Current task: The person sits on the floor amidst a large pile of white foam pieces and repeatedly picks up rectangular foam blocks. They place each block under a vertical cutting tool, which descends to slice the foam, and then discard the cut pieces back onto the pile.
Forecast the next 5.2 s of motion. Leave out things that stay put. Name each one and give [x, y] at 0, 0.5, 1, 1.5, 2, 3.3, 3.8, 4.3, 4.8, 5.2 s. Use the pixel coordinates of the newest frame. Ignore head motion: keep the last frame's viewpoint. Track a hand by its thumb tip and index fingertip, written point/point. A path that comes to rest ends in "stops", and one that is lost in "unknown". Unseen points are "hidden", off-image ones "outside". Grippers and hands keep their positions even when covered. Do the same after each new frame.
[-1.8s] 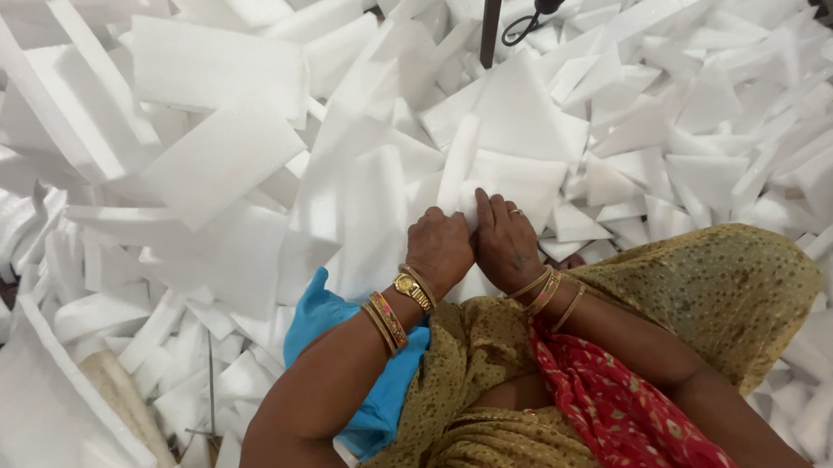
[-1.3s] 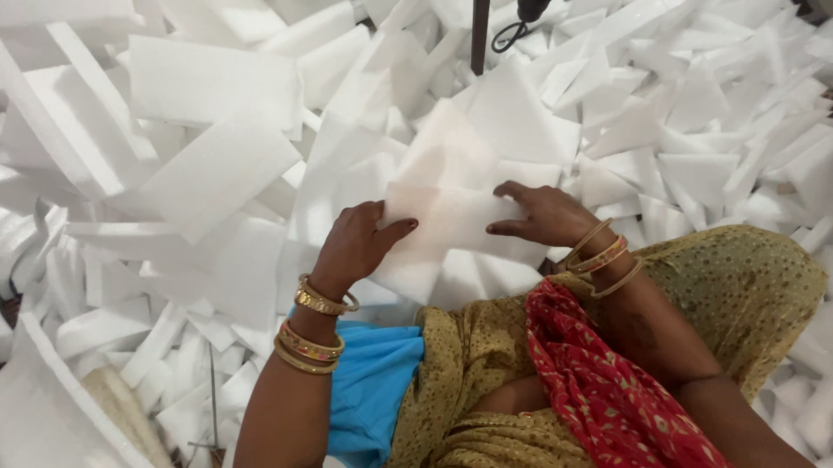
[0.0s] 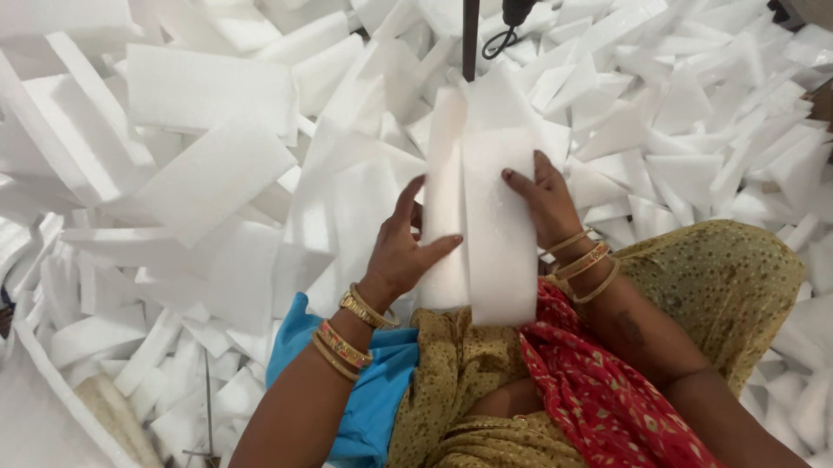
narrow white foam strip: [501, 226] [482, 263] [510, 235] [526, 225] [527, 227] [531, 171] [548, 142] [538, 206] [530, 228] [429, 202]
white foam rectangle: [445, 202] [429, 237] [463, 237] [479, 230] [485, 233] [497, 181] [509, 145] [500, 215] [512, 234] [429, 197]
left hand: [451, 238]/[421, 177] [411, 162]/[406, 146] [468, 180]/[441, 119] [488, 182]/[466, 124] [500, 188]/[474, 124] [476, 106]/[466, 80] [498, 71]/[496, 34] [467, 137]/[463, 100] [472, 152]/[460, 122] [367, 214]/[358, 207]
right hand: [507, 173]/[509, 152] [477, 201]/[474, 175] [526, 172]/[522, 140] [543, 163]/[543, 132] [543, 169]/[560, 130] [519, 128]/[534, 75] [533, 84]/[544, 31] [527, 161]/[549, 80] [513, 198]/[521, 112] [556, 145]/[556, 100]

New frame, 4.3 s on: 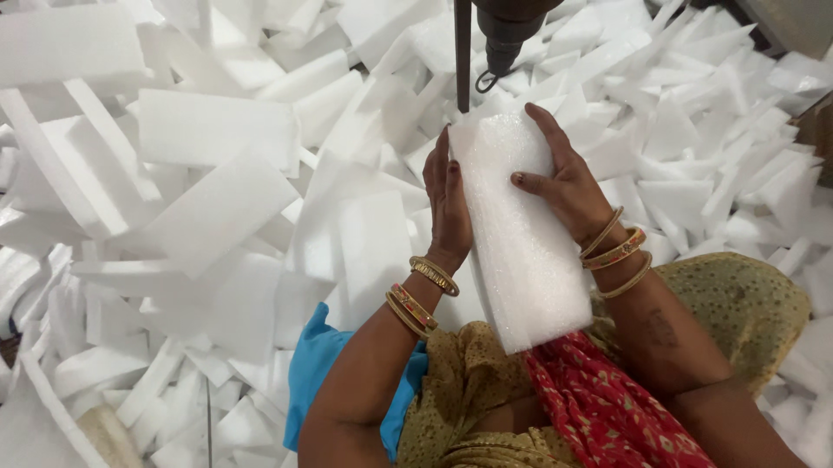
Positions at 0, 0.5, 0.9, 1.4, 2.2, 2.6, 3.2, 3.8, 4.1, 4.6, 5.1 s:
narrow white foam strip: [523, 227] [517, 249] [418, 227] [482, 254] [491, 307] [501, 308] [500, 289] [488, 219] [478, 162] [495, 242] [474, 257]
white foam rectangle: [487, 237] [499, 255] [417, 222] [468, 251] [484, 310] [494, 310] [492, 291] [477, 221] [467, 166] [490, 243] [469, 260]
left hand: [452, 163]/[447, 129] [457, 178]/[445, 150] [358, 241]/[349, 234] [464, 336]/[461, 333] [477, 296]/[438, 235] [487, 296]/[439, 229] [494, 285]/[436, 215] [480, 200]/[429, 146] [465, 134]/[416, 86] [488, 232]/[428, 177] [470, 252]/[415, 185]
right hand: [511, 184]/[527, 108] [499, 221]/[502, 139] [537, 169]/[536, 125] [553, 178]/[517, 159] [500, 201]/[476, 207] [522, 205]/[493, 208] [512, 179]/[496, 193] [499, 110]/[479, 118] [486, 39]/[467, 46] [489, 139]/[478, 147] [484, 157]/[475, 163]

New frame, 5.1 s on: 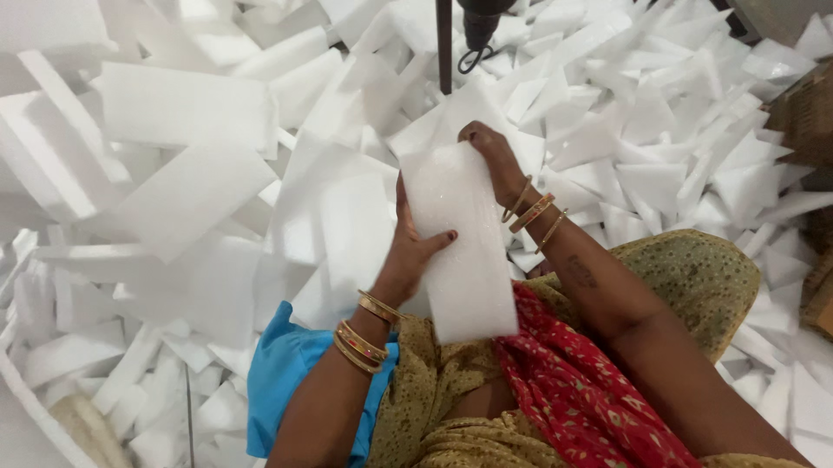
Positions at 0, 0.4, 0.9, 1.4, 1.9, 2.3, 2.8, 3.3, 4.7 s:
narrow white foam strip: [461, 242] [416, 158] [332, 169] [307, 177] [391, 227] [477, 303] [495, 312] [489, 305] [467, 179]
white foam rectangle: [456, 244] [416, 158] [332, 169] [307, 177] [391, 227] [472, 307] [486, 315] [481, 308] [460, 180]
white foam slab: [437, 250] [437, 250] [437, 250] [430, 245] [583, 135] [537, 262] [556, 275] [545, 282] [528, 167]
left hand: [457, 236]/[403, 167] [353, 209]/[308, 160] [272, 180]/[255, 169] [249, 184]/[223, 173] [296, 189]/[299, 165] [433, 213]/[438, 194] [457, 223]/[458, 206] [446, 219]/[449, 198] [427, 87]/[429, 72]
right hand: [473, 141]/[464, 147] [535, 110]/[505, 100] [477, 155]/[482, 167] [432, 273]/[435, 209] [626, 140]/[619, 112] [511, 254]/[499, 232] [531, 250]/[510, 214] [533, 244]/[517, 205] [503, 106]/[478, 107]

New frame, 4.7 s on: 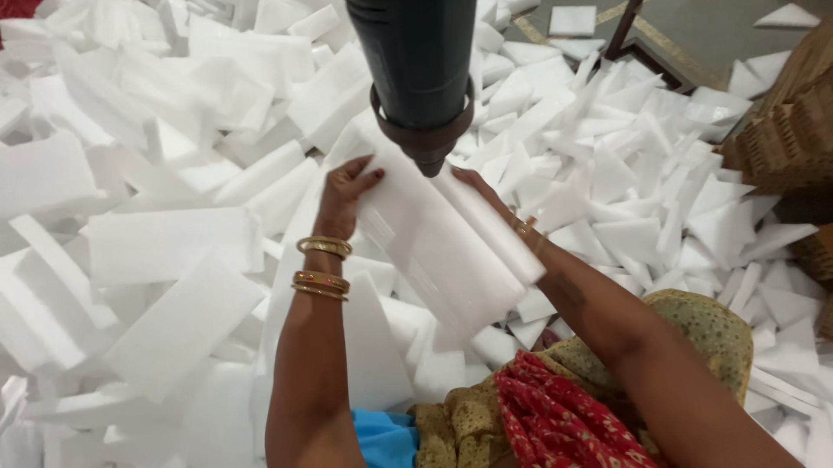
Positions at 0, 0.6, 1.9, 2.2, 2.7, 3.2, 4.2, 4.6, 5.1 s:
narrow white foam strip: [436, 247] [442, 342] [458, 385] [462, 415] [464, 406] [475, 387] [457, 257] [445, 223] [450, 261]
white foam rectangle: [429, 250] [437, 345] [453, 387] [456, 416] [460, 407] [470, 388] [454, 257] [443, 224] [448, 261]
white foam slab: [492, 224] [471, 308] [435, 373] [445, 398] [454, 392] [460, 382] [444, 257] [438, 226] [445, 262]
left hand: [380, 171]/[380, 155] [395, 244]/[397, 229] [389, 382]/[346, 325] [430, 299]/[411, 244] [425, 286]/[421, 267] [434, 271]/[431, 240] [411, 197]/[402, 176] [392, 178]/[382, 147] [405, 198]/[405, 190]
right hand: [455, 172]/[434, 175] [458, 262]/[440, 222] [497, 260]/[479, 248] [493, 276]/[471, 260] [484, 296]/[469, 274] [492, 283]/[475, 260] [478, 204]/[462, 179] [469, 184]/[449, 159] [454, 207]/[446, 192]

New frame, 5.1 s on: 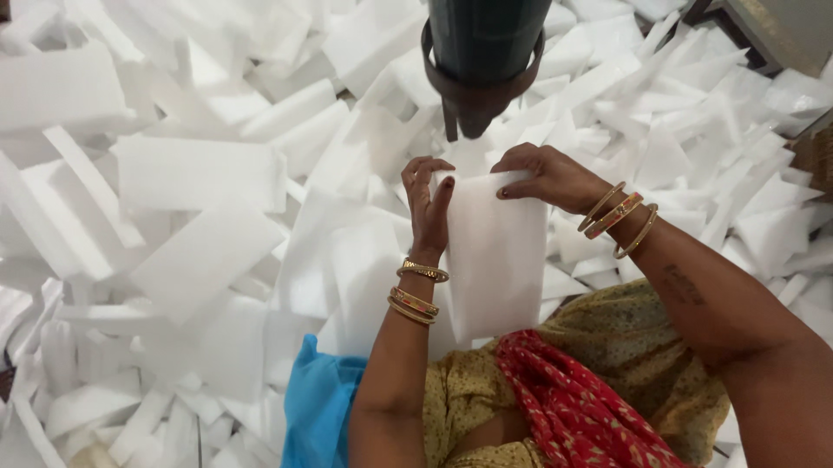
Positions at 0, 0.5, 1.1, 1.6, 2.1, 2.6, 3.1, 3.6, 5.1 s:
narrow white foam strip: [495, 254] [474, 294] [430, 309] [227, 358] outside outside hidden hidden hidden
white foam rectangle: [492, 254] [472, 294] [425, 310] [227, 358] outside outside hidden hidden hidden
white foam slab: [487, 254] [467, 294] [413, 305] [227, 358] outside outside hidden hidden hidden
white foam rectangle: [367, 279] [367, 279] [367, 279] [367, 279] [367, 279] [367, 279] [367, 279] [388, 287] [392, 377]
narrow white foam strip: hidden hidden hidden hidden hidden [475, 297] [475, 297] [467, 298] [472, 243]
left hand: [453, 179]/[452, 170] [445, 166]/[440, 172] [376, 247]/[376, 243] [212, 280]/[228, 250] [60, 294]/[49, 282] [281, 223]/[291, 200] [366, 269]/[333, 265] [399, 279]/[360, 264] [414, 285]/[419, 287]
right hand: [501, 196]/[495, 179] [494, 204]/[484, 190] [499, 206]/[480, 196] [486, 222]/[476, 216] [484, 250]/[476, 239] [436, 285]/[435, 269] [414, 265]/[421, 254] [444, 277]/[471, 254] [520, 215]/[532, 183]

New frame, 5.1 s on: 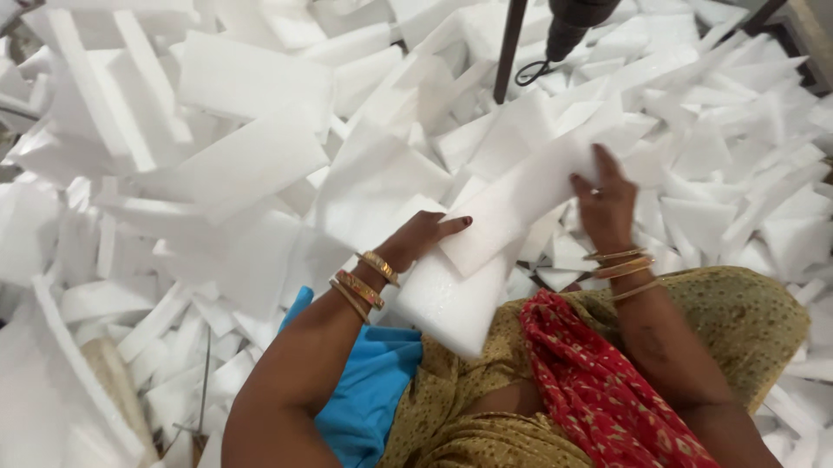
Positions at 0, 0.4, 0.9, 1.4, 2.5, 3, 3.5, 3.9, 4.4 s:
white foam rectangle: [462, 279] [479, 305] [416, 203] [428, 195] [503, 198] [498, 231] [494, 230] [502, 232] [505, 232]
narrow white foam strip: [534, 189] [503, 223] [491, 186] [492, 161] [656, 176] [540, 231] [544, 240] stops
left hand: [468, 225]/[465, 234] [492, 240]/[476, 252] [441, 197]/[416, 192] [444, 166]/[414, 165] [483, 207]/[480, 198] [489, 190]/[477, 165] [491, 169]/[462, 127] [498, 176]/[478, 128] [502, 180]/[481, 130]
right hand: [577, 175]/[595, 145] [523, 224]/[504, 197] [528, 215]/[541, 191] [528, 209]/[545, 181] [691, 146]/[699, 117] [545, 193]/[553, 155] [561, 184]/[559, 156] [556, 188]/[561, 155] [557, 190]/[569, 153]

